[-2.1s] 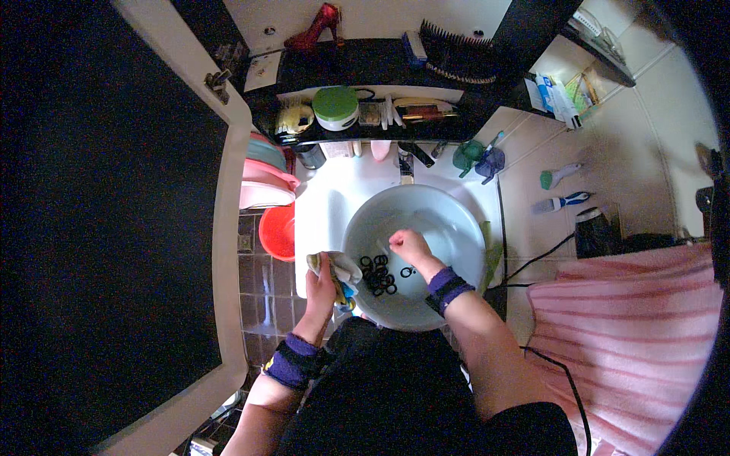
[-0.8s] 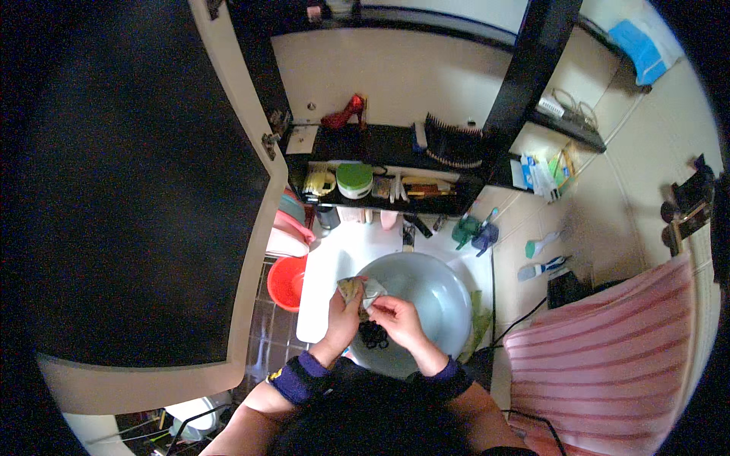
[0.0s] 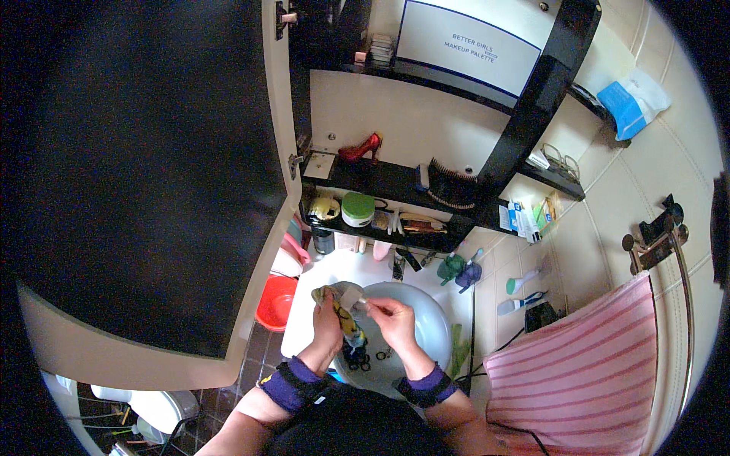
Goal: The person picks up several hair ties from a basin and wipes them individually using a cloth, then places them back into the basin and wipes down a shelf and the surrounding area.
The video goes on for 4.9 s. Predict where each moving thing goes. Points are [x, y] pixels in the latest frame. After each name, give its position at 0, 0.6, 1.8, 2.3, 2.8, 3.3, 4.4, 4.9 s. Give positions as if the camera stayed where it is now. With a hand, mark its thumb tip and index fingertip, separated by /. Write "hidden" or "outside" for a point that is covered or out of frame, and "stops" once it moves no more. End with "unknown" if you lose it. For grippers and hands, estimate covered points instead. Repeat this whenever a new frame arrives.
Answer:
yellow, blue and white cloth: [346, 313] [320, 317] [337, 337] [333, 341] [334, 343] [347, 333] [342, 331] [334, 330]
small white tube: [362, 301] [344, 176] [335, 172] stops
black hair tie: [381, 356] [381, 356] [381, 356] [374, 357] [365, 341] [373, 332] [358, 176] hidden
left hand: [327, 290]/[342, 290] [305, 302]/[317, 302] [327, 318]/[334, 320] [322, 323]/[326, 324] [326, 327]/[331, 329] [344, 323]/[346, 323] [335, 318]/[341, 318] [328, 318]/[333, 317]
right hand: [368, 305]/[369, 300] [347, 185]/[353, 180] [388, 351]/[389, 347] [377, 358]/[376, 354] [365, 349]/[367, 343] [374, 336]/[371, 337] [358, 184]/[367, 182] [367, 182]/[370, 175]

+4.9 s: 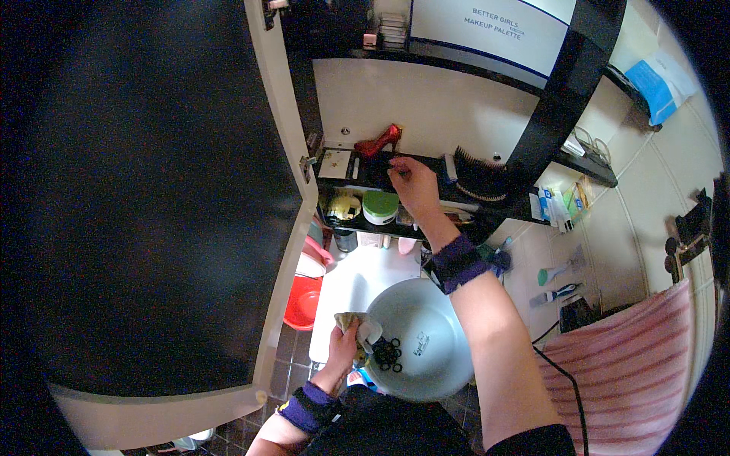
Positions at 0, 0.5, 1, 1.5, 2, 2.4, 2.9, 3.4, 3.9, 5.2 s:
yellow, blue and white cloth: [362, 333] [329, 320] [318, 339] [326, 346] stops
black hair tie: hidden hidden hidden hidden hidden hidden hidden [394, 314] [400, 190] hidden
black hair tie: hidden hidden hidden hidden hidden hidden [392, 355] [414, 310] [413, 192] hidden
left hand: [354, 320]/[360, 319] [327, 314]/[319, 308] [322, 345]/[312, 331] [384, 342]/[388, 338] [386, 354]/[387, 350] [383, 349]/[381, 351] [380, 353]/[380, 352] [394, 317]/[393, 310] [390, 193]/[392, 187] [385, 340]/[387, 323]
right hand: [393, 173]/[395, 166] [400, 311]/[400, 309] [398, 357]/[398, 353] [395, 362]/[398, 356] [391, 363]/[394, 358] [394, 361]/[397, 361] [392, 355]/[393, 357] [410, 316]/[414, 314] [415, 194]/[417, 187] [396, 350]/[401, 338]

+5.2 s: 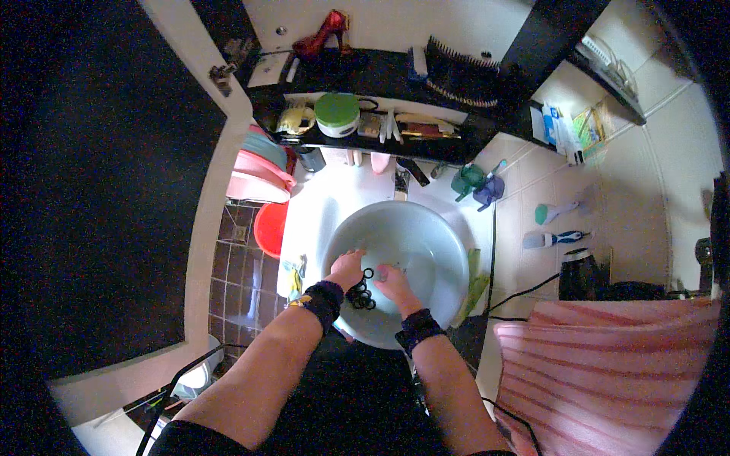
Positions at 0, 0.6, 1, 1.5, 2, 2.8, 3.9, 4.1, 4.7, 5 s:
black hair tie: hidden hidden hidden [366, 271] [362, 199] [361, 73] hidden hidden hidden hidden
black hair tie: hidden hidden hidden [371, 277] [383, 198] [380, 69] hidden hidden hidden hidden
left hand: [359, 270]/[361, 250] [356, 284]/[355, 276] [358, 281]/[357, 280] [366, 275]/[359, 273] [374, 205]/[362, 205] [366, 85]/[361, 67] [367, 274]/[364, 257] [359, 291]/[358, 275] [364, 295]/[360, 293] [366, 282]/[361, 283]
right hand: [373, 280]/[378, 266] [358, 282]/[362, 275] [357, 283]/[360, 278] [366, 280]/[368, 277] [385, 203]/[385, 191] [384, 74]/[387, 53] [373, 279]/[379, 266] [367, 292]/[371, 283] [358, 299]/[360, 291] [365, 293]/[366, 291]

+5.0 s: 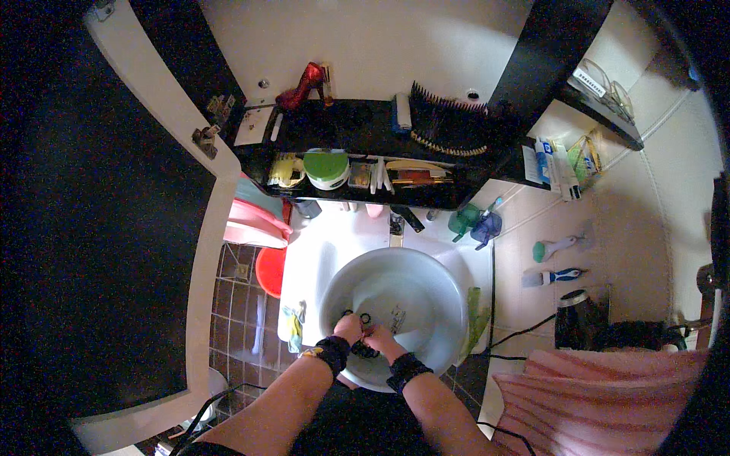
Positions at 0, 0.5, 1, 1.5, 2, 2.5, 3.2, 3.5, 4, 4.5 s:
black hair tie: hidden hidden [359, 269] [347, 158] [344, 120] hidden hidden hidden hidden hidden
black hair tie: [366, 333] [370, 332] [372, 284] [360, 143] [372, 108] hidden hidden hidden hidden hidden
left hand: [363, 327]/[358, 329] [355, 323]/[353, 324] [359, 273]/[358, 265] [346, 162]/[346, 155] [335, 126]/[342, 120] [361, 217]/[365, 207] [354, 325]/[352, 311] [352, 335]/[351, 323] [363, 342]/[362, 341] [358, 332]/[356, 331]
right hand: [362, 338]/[363, 336] [366, 330]/[366, 324] [371, 283]/[375, 272] [375, 156]/[370, 136] [379, 111]/[370, 88] [387, 214]/[380, 197] [368, 337]/[372, 320] [366, 348]/[367, 334] [356, 349]/[357, 340] [360, 339]/[363, 336]

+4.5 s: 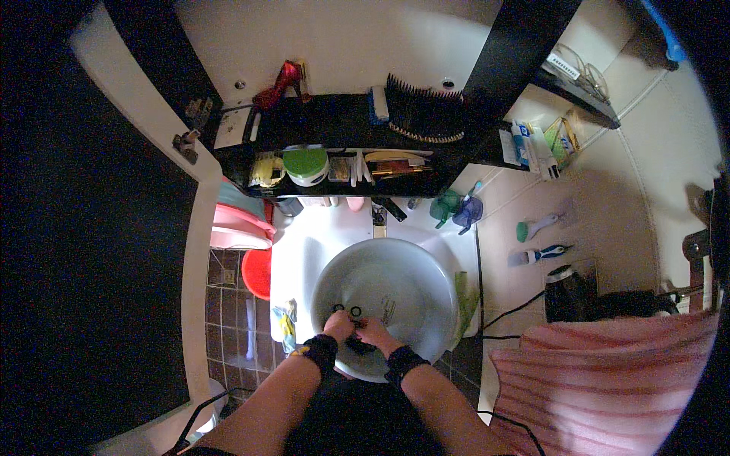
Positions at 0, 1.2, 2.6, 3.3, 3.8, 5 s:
black hair tie: [351, 321] [324, 156] hidden hidden hidden hidden
black hair tie: [358, 326] [365, 147] hidden hidden hidden hidden
left hand: [350, 324]/[349, 324] [328, 165]/[324, 149] [361, 268]/[364, 260] [352, 322]/[349, 318] [351, 320]/[349, 317] [346, 273]/[339, 266]
right hand: [354, 331]/[356, 328] [365, 154]/[372, 143] [376, 281]/[378, 272] [360, 322]/[358, 312] [364, 316]/[359, 313] [361, 277]/[362, 266]

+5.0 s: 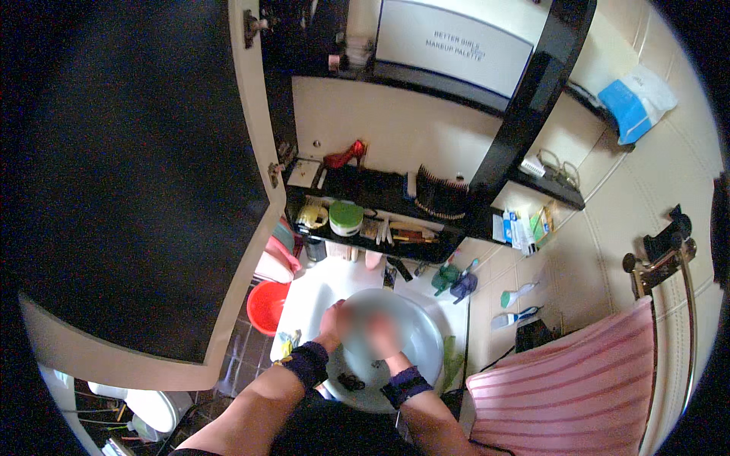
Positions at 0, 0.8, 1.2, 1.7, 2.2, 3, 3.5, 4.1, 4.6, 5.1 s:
black hair tie: hidden hidden hidden hidden hidden hidden [351, 356] [372, 225] [364, 185] hidden
black hair tie: hidden hidden hidden hidden hidden hidden [359, 363] [394, 231] [397, 193] hidden
left hand: [355, 314]/[350, 308] [376, 200]/[378, 194] [371, 202]/[375, 196] [365, 304]/[368, 301] [341, 370]/[343, 368] [343, 376]/[340, 376] [349, 357]/[346, 357] [373, 236]/[370, 227] [366, 187]/[362, 181] [361, 195]/[359, 185]
right hand: [366, 321]/[369, 312] [391, 205]/[398, 200] [391, 206]/[397, 198] [369, 324]/[373, 316] [353, 383]/[353, 375] [351, 387]/[352, 386] [358, 365]/[361, 363] [396, 241]/[399, 234] [395, 195]/[398, 187] [397, 195]/[404, 189]

